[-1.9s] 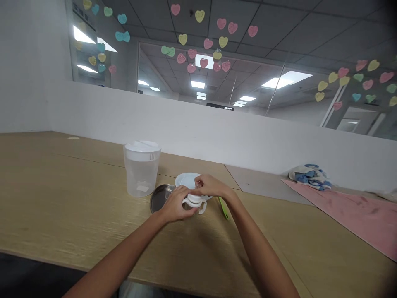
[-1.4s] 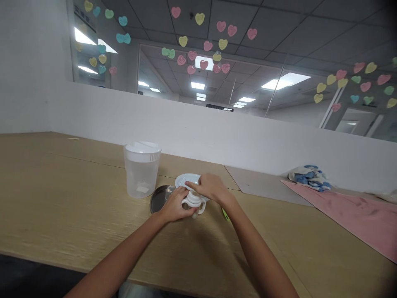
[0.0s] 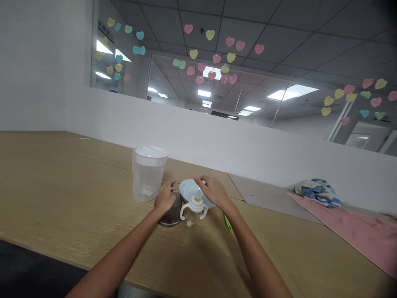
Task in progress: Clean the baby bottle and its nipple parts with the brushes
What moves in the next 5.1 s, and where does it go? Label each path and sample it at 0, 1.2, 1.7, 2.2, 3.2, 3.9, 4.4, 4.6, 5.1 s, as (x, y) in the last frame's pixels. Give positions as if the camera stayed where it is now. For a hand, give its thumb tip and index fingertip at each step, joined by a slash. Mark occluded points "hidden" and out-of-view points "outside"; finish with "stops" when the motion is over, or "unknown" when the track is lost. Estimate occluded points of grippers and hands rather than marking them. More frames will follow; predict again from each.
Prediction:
clear dome bottle cap: (174, 187) (199, 195) (198, 196) (198, 197) (201, 198) (216, 195) (209, 196) hidden hidden
left hand: (175, 193)/(177, 183) (200, 211)/(197, 187) (201, 211)/(197, 189) (200, 211)/(197, 196) stops
right hand: (195, 179)/(197, 185) (197, 206)/(200, 190) unknown

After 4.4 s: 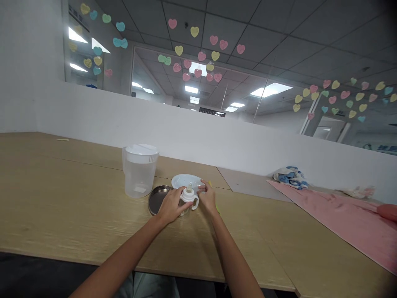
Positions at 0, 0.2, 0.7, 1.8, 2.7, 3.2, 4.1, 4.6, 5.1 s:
white screw collar ring: (189, 195) (188, 195) (188, 195) (208, 178) (213, 182) (204, 185) (206, 184) (201, 187) (202, 188)
clear silicone nipple: (189, 188) (189, 188) (190, 188) (214, 181) (218, 186) (215, 186) (208, 185) hidden hidden
right hand: (199, 192)/(199, 181) (200, 192)/(198, 181) (189, 188)/(189, 187) (205, 179)/(208, 175) (209, 181)/(214, 179) (197, 184)/(199, 185) (200, 184)/(206, 180) (196, 189)/(200, 185) (203, 191)/(198, 185)

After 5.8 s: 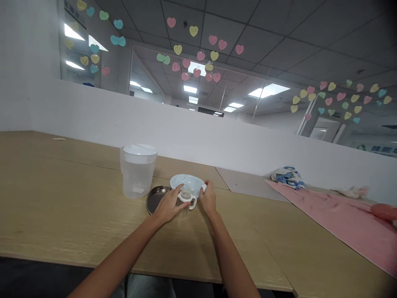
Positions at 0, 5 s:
clear baby bottle with white handles: (186, 201) (183, 212)

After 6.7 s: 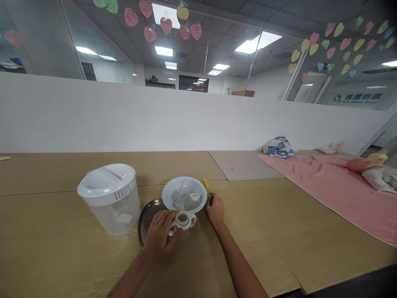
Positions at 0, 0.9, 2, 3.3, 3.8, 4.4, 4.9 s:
thin bottle straw with weighted end: (178, 197) hidden (178, 184) (159, 207) (156, 218) (151, 233) (151, 233)
yellow sponge brush with green handle: (208, 193) (213, 187) (202, 192) (203, 191) (202, 191) (202, 191) (197, 198)
left hand: (177, 228)/(180, 214) (183, 195)/(185, 194) (184, 185)/(176, 172) (161, 210)/(158, 207) (158, 202)/(157, 201) (181, 200)/(184, 192) (172, 189)/(169, 178)
right hand: (211, 203)/(210, 195) (216, 196)/(217, 189) (208, 204)/(204, 196) (209, 202)/(205, 195) (208, 202)/(204, 195) (209, 202)/(204, 195) (206, 207)/(203, 202)

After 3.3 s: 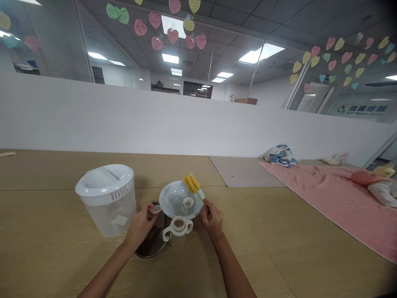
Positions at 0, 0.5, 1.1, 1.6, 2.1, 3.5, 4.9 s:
clear dome bottle cap: hidden hidden hidden (169, 191) (156, 200) (150, 213) (150, 213)
clear silicone nipple: hidden hidden hidden hidden hidden (180, 195) (156, 223)
thin bottle straw with weighted end: (155, 210) (151, 222) (145, 237) (145, 237) hidden hidden hidden
yellow sponge brush with green handle: (200, 196) (199, 195) (200, 196) (194, 203) (193, 202) (202, 196) (198, 201)
left hand: (157, 214)/(154, 210) (154, 205)/(153, 204) (178, 204)/(181, 196) (169, 192)/(167, 181) (159, 206)/(153, 192) (185, 200)/(184, 202) (150, 227)/(162, 217)
right hand: (206, 208)/(202, 200) (205, 207)/(202, 200) (206, 207)/(201, 200) (203, 212)/(199, 207) (202, 210)/(200, 206) (211, 203)/(208, 201) (210, 205)/(207, 210)

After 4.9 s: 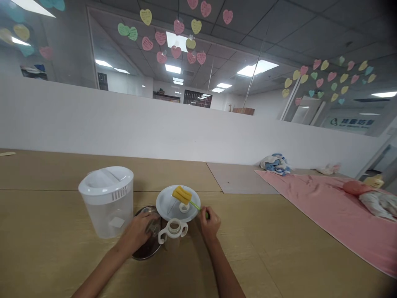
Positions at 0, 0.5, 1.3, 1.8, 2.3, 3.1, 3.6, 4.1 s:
white screw collar ring: (184, 207) (185, 206) (146, 212) (154, 223) (154, 228) (153, 225) (154, 228) (152, 231)
yellow sponge brush with green handle: (194, 204) (198, 203) (191, 209) (190, 209) stops
left hand: (146, 229)/(159, 220) (183, 210)/(184, 211) (149, 212)/(151, 203) (155, 225)/(154, 217) (153, 233)/(155, 224) (153, 228)/(149, 227) (152, 228)/(151, 227) (150, 227)/(152, 225)

